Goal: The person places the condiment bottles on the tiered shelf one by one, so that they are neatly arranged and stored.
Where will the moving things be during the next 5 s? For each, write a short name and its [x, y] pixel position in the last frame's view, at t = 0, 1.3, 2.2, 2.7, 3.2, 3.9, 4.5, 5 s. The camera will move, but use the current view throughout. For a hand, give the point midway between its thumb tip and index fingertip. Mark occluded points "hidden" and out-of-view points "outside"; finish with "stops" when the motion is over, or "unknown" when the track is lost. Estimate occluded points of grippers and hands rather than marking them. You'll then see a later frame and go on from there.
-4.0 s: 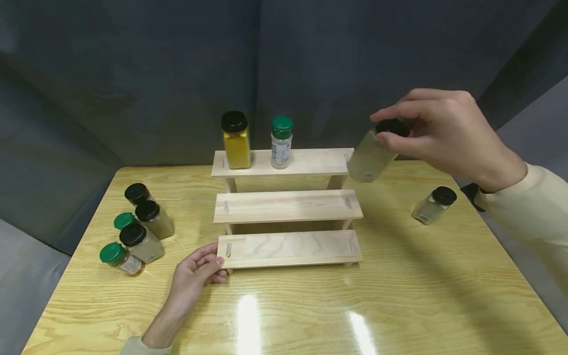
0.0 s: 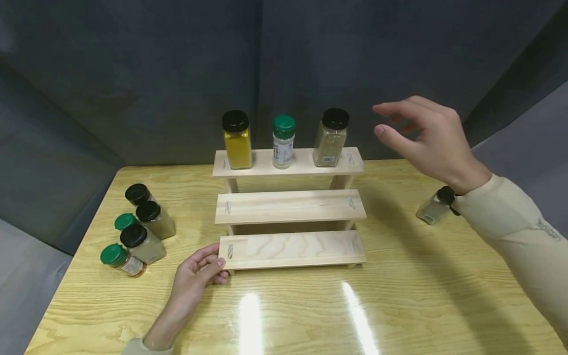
right hand: [382, 122] [430, 162] [445, 181] [445, 185] [443, 189] [444, 192] [446, 194] [453, 186]

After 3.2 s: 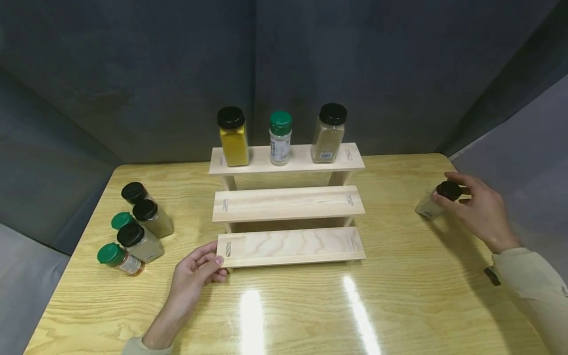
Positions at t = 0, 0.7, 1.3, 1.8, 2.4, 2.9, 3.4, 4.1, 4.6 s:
black-capped square jar of pale powder: [438, 200] [438, 200] [438, 202] [445, 196] [434, 181] [411, 177] [387, 177] [358, 180] [345, 185]
right hand: [442, 185] [444, 188] [446, 189] [453, 182] [445, 167] [421, 164] [396, 165] [364, 171] [351, 174]

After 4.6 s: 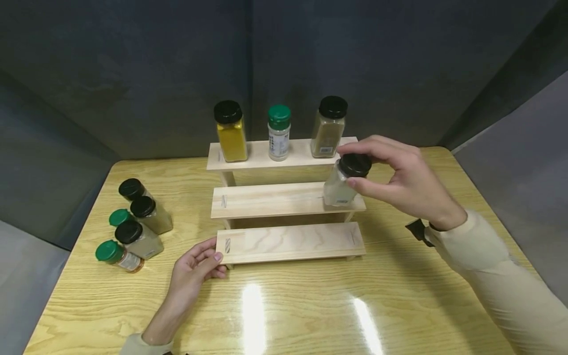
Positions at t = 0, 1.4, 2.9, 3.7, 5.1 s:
black-capped square jar of pale powder: [345, 180] [331, 185] stops
right hand: [351, 170] [334, 174] [337, 168] [396, 188] [359, 229]

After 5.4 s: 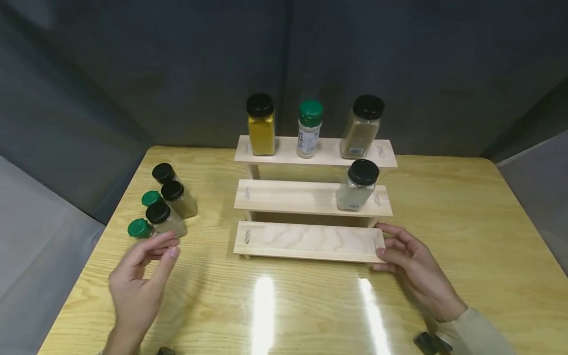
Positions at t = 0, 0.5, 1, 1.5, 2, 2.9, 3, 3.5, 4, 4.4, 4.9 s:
green-capped round bottle of red spice: [144, 230] [144, 230] [147, 234] [147, 235] [137, 238] [168, 233] [177, 230] [220, 221] [262, 199] [278, 187] [298, 181]
left hand: [187, 236] [143, 228] [154, 226] [157, 229] [145, 233] [176, 229] [185, 226] [230, 217] [273, 196] [290, 184] [310, 177]

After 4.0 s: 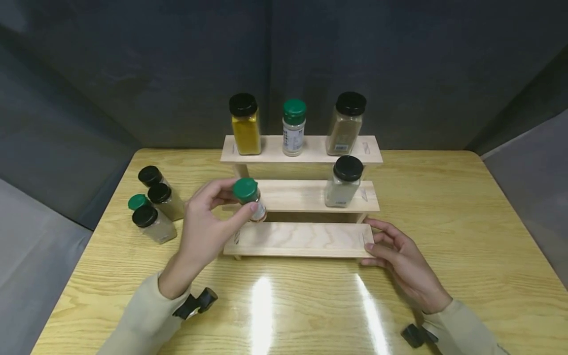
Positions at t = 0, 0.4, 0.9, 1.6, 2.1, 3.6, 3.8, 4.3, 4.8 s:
green-capped round bottle of red spice: [250, 199] [266, 186] [287, 179] [295, 179] stops
left hand: [260, 195] [277, 182] [297, 175] [305, 172] [304, 174] [196, 186] [177, 190] [167, 202] [165, 207]

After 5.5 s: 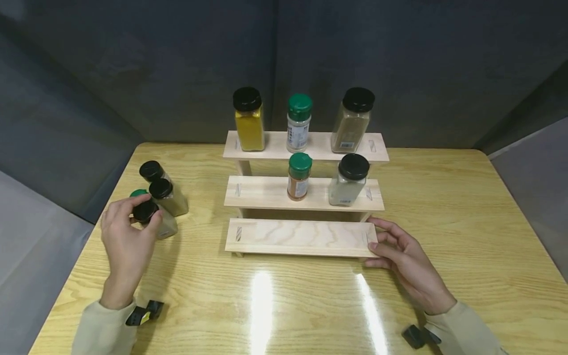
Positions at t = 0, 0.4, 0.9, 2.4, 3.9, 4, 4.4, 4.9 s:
black-capped square jar of pale powder: [155, 219] [155, 223] [161, 222] [230, 182] [248, 177] stops
left hand: [167, 204] [166, 208] [173, 204] [247, 163] [266, 161] [256, 162] [221, 164] [171, 168]

